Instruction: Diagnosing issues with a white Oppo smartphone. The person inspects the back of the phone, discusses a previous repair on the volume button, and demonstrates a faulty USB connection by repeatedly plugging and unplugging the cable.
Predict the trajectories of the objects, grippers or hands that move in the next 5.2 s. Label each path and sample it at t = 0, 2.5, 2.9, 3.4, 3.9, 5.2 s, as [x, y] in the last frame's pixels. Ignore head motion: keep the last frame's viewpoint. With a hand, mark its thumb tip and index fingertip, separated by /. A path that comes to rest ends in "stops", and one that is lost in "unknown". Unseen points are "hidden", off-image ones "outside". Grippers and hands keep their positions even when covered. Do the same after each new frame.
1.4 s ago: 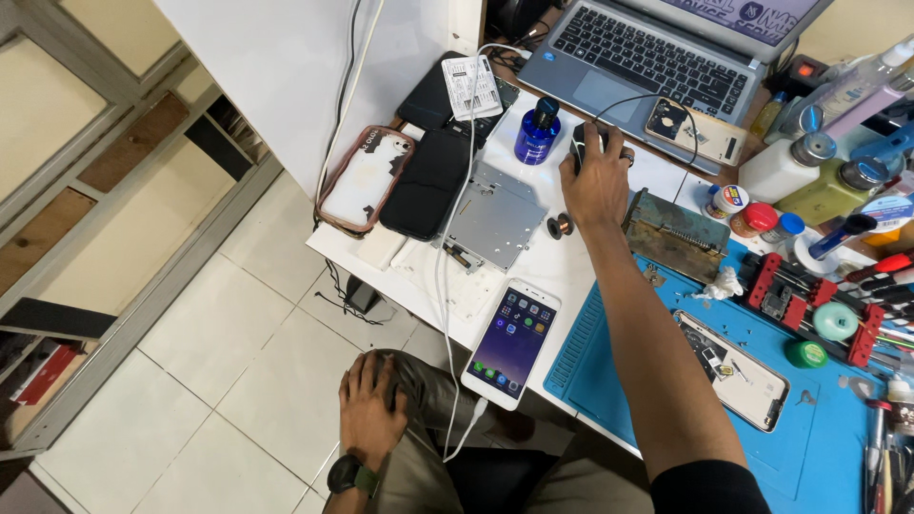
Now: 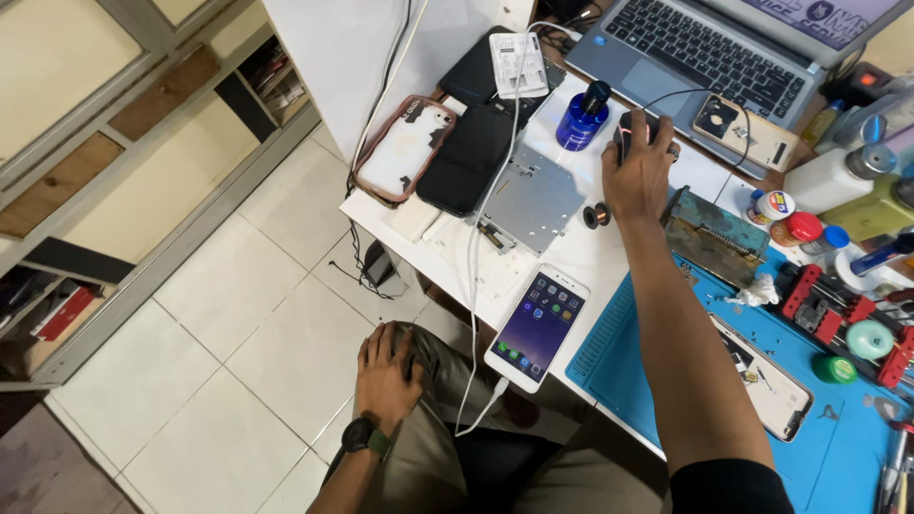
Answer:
left hand: [416, 361]/[409, 329] [377, 348]/[371, 354] [346, 328]/[357, 328] [181, 457]/[237, 423] [216, 380]/[294, 349] [405, 341]/[387, 317]
right hand: [616, 145]/[634, 112] [617, 140]/[619, 133] [606, 151]/[642, 120] unknown

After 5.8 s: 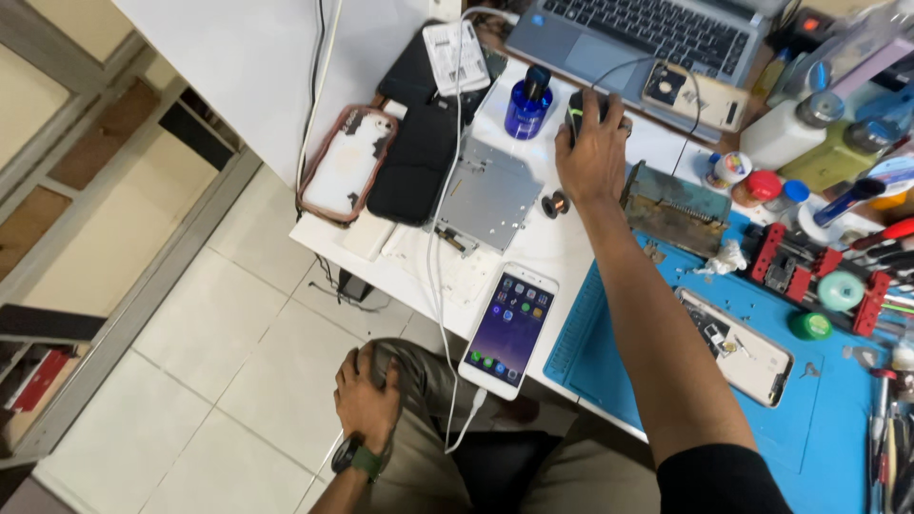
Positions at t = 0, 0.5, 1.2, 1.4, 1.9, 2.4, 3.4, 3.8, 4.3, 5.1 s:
left hand: [394, 363]/[371, 342] [393, 366]/[370, 342] [395, 362]/[372, 341] [394, 362]/[372, 340] [390, 363]/[367, 341] [366, 367]/[352, 348] [390, 374]/[374, 349] [405, 373]/[390, 348] [403, 374]/[393, 354] [370, 357]/[371, 345]

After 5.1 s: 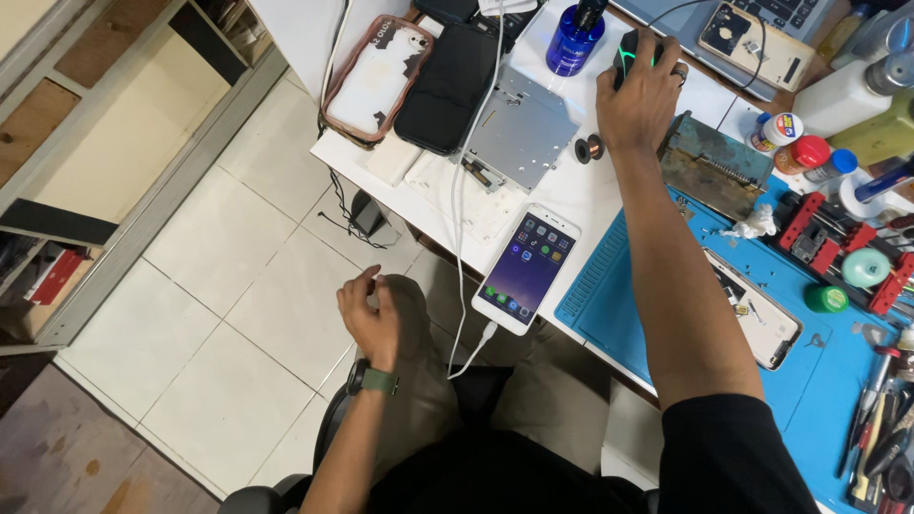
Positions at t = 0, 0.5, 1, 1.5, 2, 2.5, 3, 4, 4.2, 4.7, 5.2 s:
black computer mouse with LED lights: [636, 61] [665, 47] [634, 59] [633, 62] [638, 59] [641, 60] [642, 60] [641, 60] [641, 58] stops
left hand: [378, 280]/[380, 268] [518, 232]/[562, 199] [371, 351]/[367, 329] [399, 346]/[380, 320] stops
right hand: [614, 69]/[643, 34] [639, 55]/[675, 19] [608, 65]/[634, 27] [606, 68]/[633, 32] [610, 66]/[635, 32] [616, 67]/[641, 33] [616, 66]/[645, 32] [614, 62]/[642, 32] [614, 63]/[647, 24] [606, 66]/[634, 29] [606, 67]/[632, 30]

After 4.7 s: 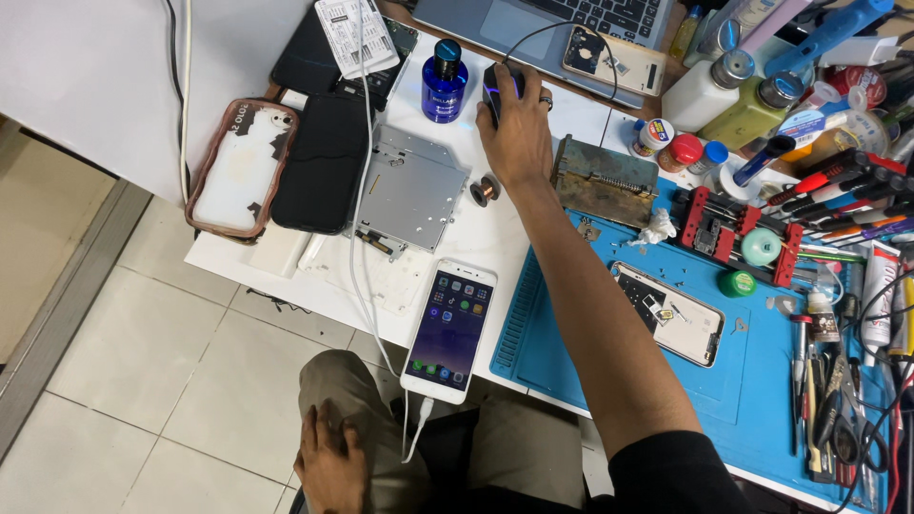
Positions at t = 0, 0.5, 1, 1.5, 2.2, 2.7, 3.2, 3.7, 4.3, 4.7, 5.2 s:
black computer mouse with LED lights: [506, 94] [503, 96] [502, 97] [504, 96] [498, 94] [500, 95] [494, 101] [490, 128] stops
right hand: [482, 105]/[498, 66] [482, 106]/[497, 68] [482, 107]/[493, 71] [482, 107]/[499, 65] [476, 104]/[492, 66] [481, 106]/[493, 68] [481, 107]/[490, 75] [510, 78]/[533, 37] [469, 407]/[463, 369] [471, 390]/[460, 350] [531, 351]/[521, 338]

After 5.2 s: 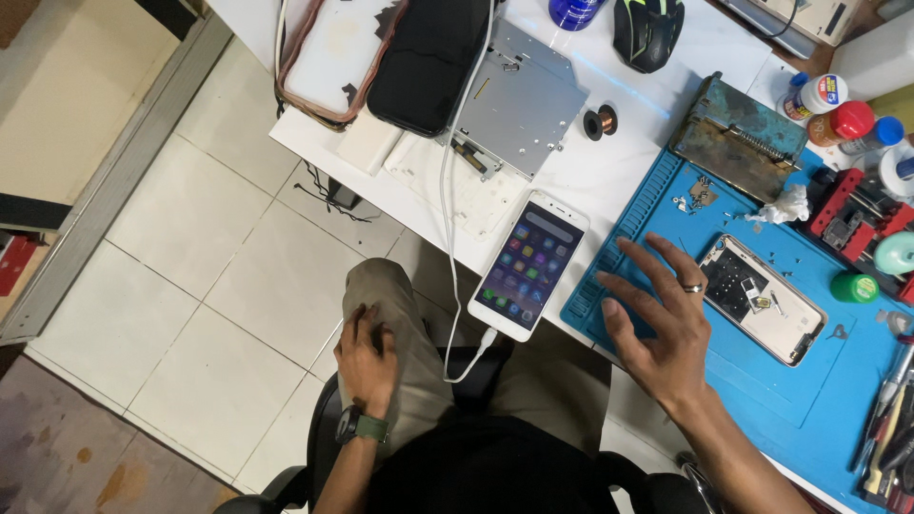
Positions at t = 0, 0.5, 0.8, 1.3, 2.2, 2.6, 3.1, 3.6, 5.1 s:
black computer mouse with LED lights: [647, 29] [647, 29] [647, 29] [647, 29] [647, 29] [647, 29] [648, 6] stops
small spool of copper wire: [600, 123] [600, 123] [600, 123] [600, 123] [600, 123] [600, 123] [583, 108] [593, 96] [596, 79]
left hand: [384, 328]/[376, 308] [383, 328]/[375, 308] [382, 327]/[372, 308] [367, 331]/[357, 308] [93, 479]/[257, 296] [329, 287]/[317, 272] [381, 298]/[352, 283] stops
right hand: [611, 301]/[600, 285] [557, 293]/[558, 263] [598, 291]/[589, 265] outside [640, 317]/[617, 302] [658, 211]/[688, 164] [629, 21]/outside [647, 8]/outside [619, 20]/outside

